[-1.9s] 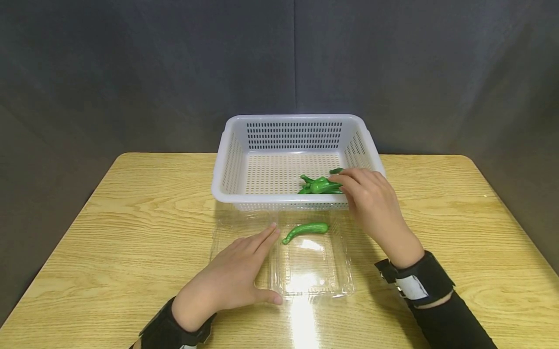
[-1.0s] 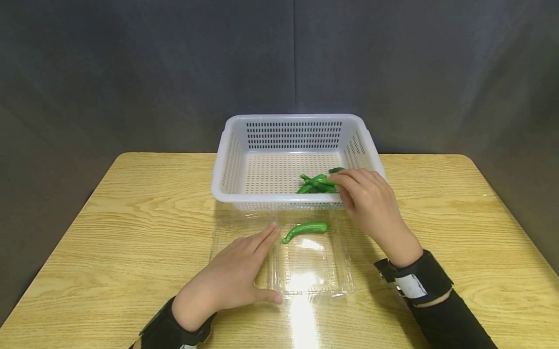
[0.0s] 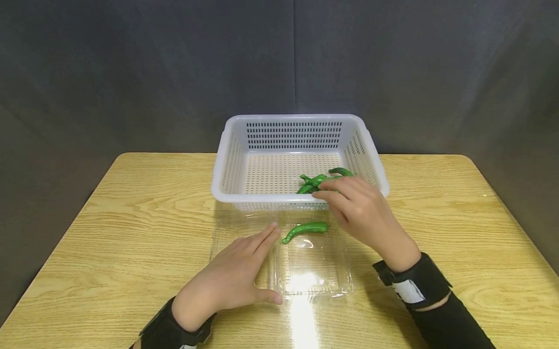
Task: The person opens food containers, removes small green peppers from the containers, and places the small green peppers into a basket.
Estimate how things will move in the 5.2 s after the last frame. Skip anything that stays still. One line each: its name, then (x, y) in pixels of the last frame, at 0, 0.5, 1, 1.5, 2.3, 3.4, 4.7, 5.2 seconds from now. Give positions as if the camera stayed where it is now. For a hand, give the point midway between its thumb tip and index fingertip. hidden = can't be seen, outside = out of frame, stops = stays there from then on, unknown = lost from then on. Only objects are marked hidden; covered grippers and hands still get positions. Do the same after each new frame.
right hand: (321, 192) (313, 200) (307, 209) (305, 214) (304, 223) (306, 229) stops

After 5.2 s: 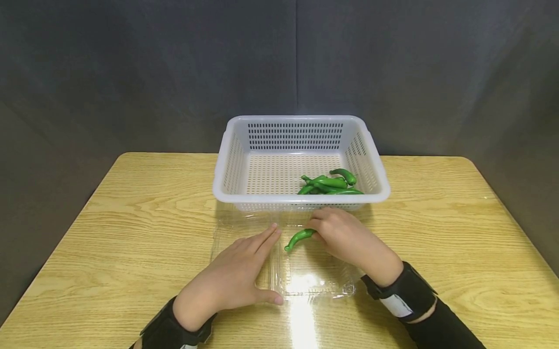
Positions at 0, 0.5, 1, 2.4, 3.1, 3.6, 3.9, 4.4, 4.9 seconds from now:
curved small green pepper: (306, 234) (308, 233) (308, 231) (307, 212) (313, 200) (322, 187) (326, 185) (331, 181) (330, 187)
right hand: (310, 229) (313, 228) (313, 227) (315, 210) (320, 198) (331, 185) (334, 183) (340, 179) (341, 177)

